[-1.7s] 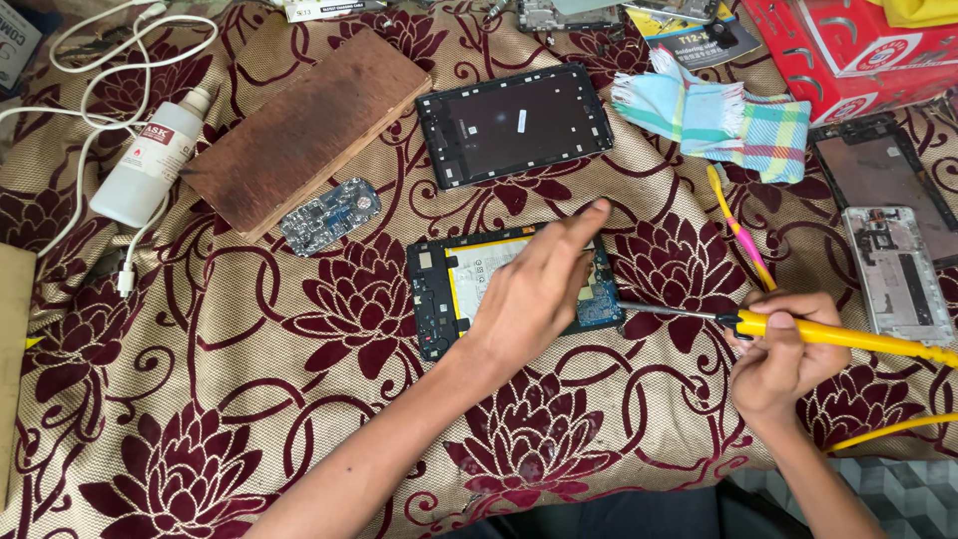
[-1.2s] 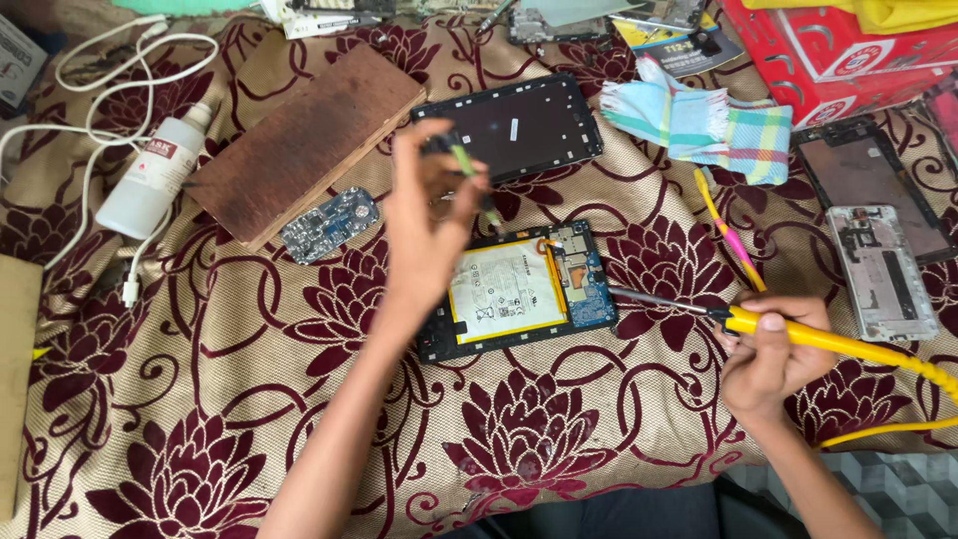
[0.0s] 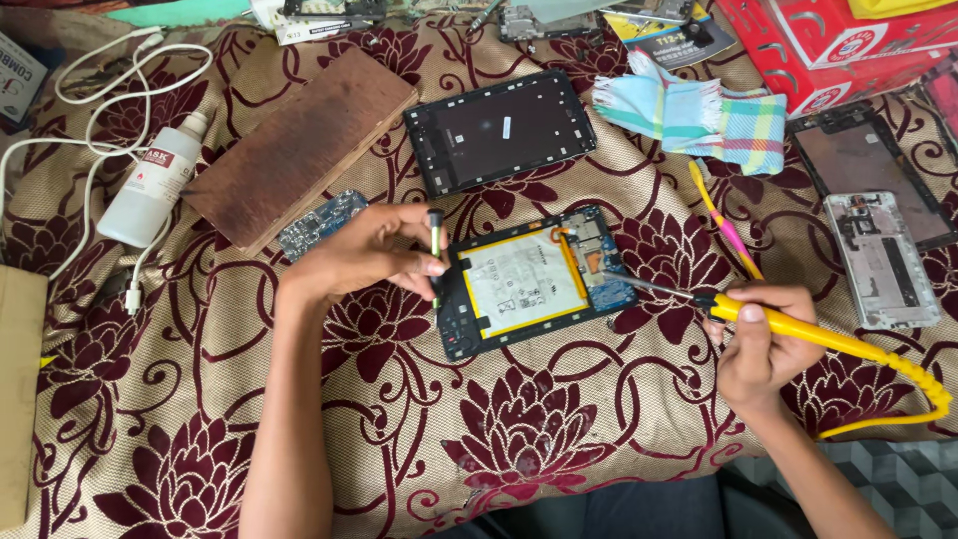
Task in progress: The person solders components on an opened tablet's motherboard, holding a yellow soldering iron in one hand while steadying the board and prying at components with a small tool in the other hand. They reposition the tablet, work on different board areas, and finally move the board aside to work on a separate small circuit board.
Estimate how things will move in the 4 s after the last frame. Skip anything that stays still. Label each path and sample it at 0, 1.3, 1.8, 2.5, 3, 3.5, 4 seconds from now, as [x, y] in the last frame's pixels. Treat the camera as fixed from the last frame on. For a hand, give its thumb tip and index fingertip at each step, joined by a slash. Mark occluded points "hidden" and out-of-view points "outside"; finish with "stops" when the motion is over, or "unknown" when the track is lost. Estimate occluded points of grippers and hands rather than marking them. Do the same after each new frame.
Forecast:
yellow soldering iron: [766, 319] [622, 311] [617, 314] [615, 322] stops
green and black screwdriver: [436, 252] [478, 223] [488, 226] [493, 225] [462, 202] [451, 193] [470, 203]
opened tablet with exposed battery: [531, 281] [549, 270] stops
left hand: [437, 268]/[445, 254] [481, 241]/[498, 213] [491, 245]/[510, 212] [500, 245]/[504, 218] [471, 209]/[480, 182] [454, 198]/[464, 165] [470, 215]/[484, 178]
right hand: [751, 308]/[745, 299] [592, 304]/[586, 300] [585, 308]/[581, 306] [583, 319]/[580, 310] stops

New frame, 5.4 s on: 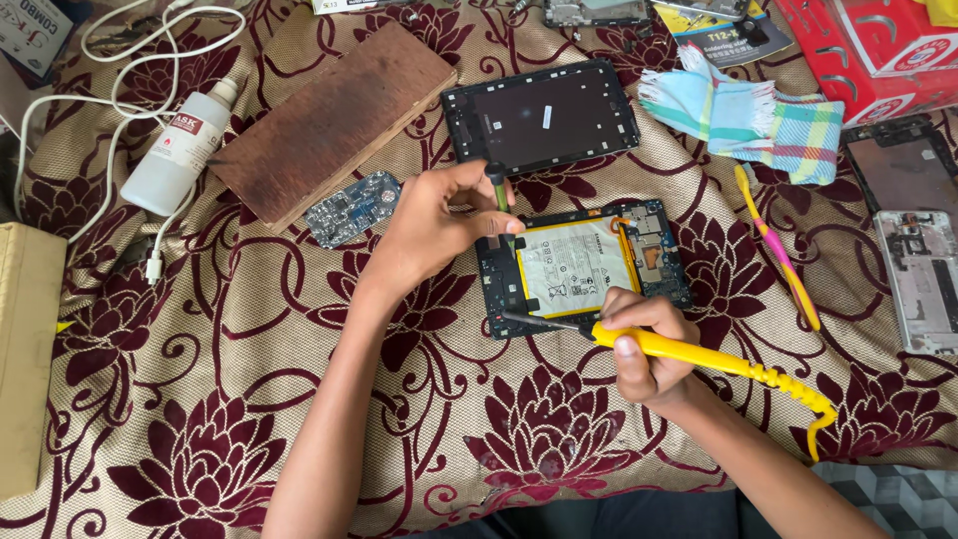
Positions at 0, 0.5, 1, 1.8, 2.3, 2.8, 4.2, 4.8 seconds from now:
yellow soldering iron: [651, 344] [659, 329] [636, 282] [631, 278] [630, 287] [617, 292] [601, 316] [600, 317]
green and black screwdriver: [501, 202] [517, 183] [525, 177] [518, 177] [519, 176] [520, 176] stops
left hand: [515, 226]/[499, 217] [515, 198]/[517, 133] [520, 203]/[526, 130] [521, 204]/[523, 128] [519, 202]/[521, 128] [518, 203]/[523, 128] [528, 208]/[533, 131] [527, 207]/[531, 130]
right hand: [623, 337]/[618, 325] [631, 325]/[625, 311] [604, 273]/[604, 264] [593, 265]/[599, 265] [590, 275]/[595, 272] [577, 277]/[580, 270] [556, 300]/[566, 287] [555, 304]/[566, 287]

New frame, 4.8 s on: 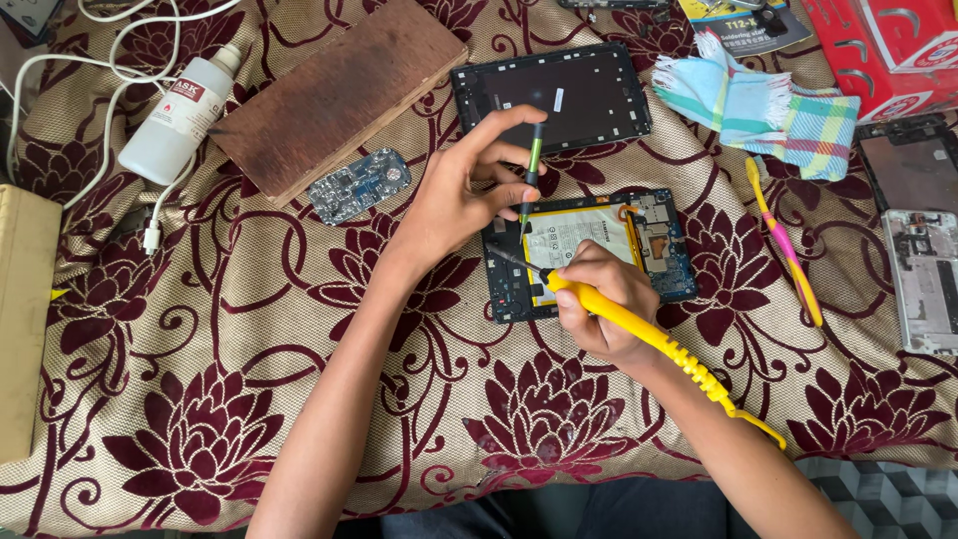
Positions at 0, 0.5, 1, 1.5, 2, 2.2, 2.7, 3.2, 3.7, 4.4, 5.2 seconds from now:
yellow soldering iron: [602, 305] [601, 308] [601, 306] [602, 305] [603, 305] [603, 305] [603, 305] [606, 306] [615, 293] [622, 297] [631, 307]
right hand: [557, 291]/[569, 274] [555, 292]/[565, 275] [555, 288]/[568, 273] [557, 292]/[568, 274] [559, 287]/[567, 275] [560, 288]/[568, 276] [559, 290]/[567, 275] [565, 290]/[571, 277] [575, 276]/[585, 263] [584, 284]/[590, 271] [597, 295]/[600, 285]

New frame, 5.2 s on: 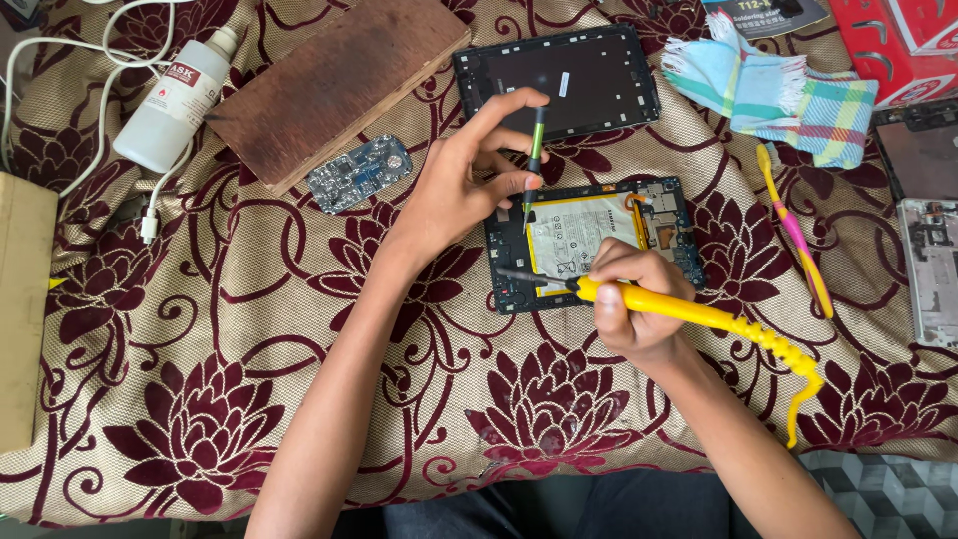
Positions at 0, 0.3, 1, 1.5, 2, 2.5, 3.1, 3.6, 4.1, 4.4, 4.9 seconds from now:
yellow soldering iron: [636, 298] [646, 302] [646, 302] [649, 306] [650, 306] [649, 310] [724, 250] [844, 298] [822, 322] [832, 338] [833, 333]
right hand: [602, 286]/[605, 275] [616, 290]/[615, 281] [616, 291]/[615, 280] [623, 299]/[618, 283] [624, 297]/[619, 284] [621, 300]/[616, 286] [704, 221]/[704, 211] [823, 271]/[827, 266] [796, 302]/[792, 288] [812, 304]/[802, 310] [814, 302]/[799, 303]

